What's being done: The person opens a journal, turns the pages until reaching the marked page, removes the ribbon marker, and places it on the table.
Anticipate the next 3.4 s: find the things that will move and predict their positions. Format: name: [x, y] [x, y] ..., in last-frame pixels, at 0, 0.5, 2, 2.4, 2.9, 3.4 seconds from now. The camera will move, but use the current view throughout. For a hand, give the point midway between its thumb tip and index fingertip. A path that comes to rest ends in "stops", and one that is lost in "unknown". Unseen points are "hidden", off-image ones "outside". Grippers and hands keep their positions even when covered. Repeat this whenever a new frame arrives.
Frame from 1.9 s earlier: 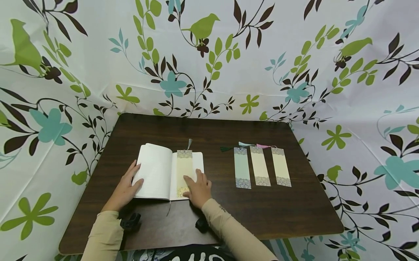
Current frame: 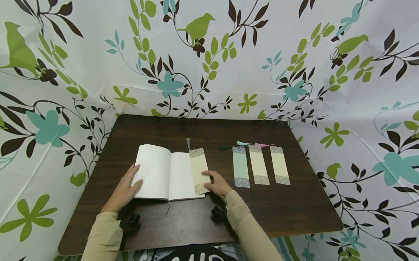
black-covered journal: [170, 174] [170, 174] [170, 174] [170, 174] [170, 173] [185, 173]
pale yellow bookmark with gray tassel: [200, 171] [210, 167] [218, 168] stops
right hand: [201, 181] [210, 177] [216, 177] [207, 175] [194, 181] [205, 168]

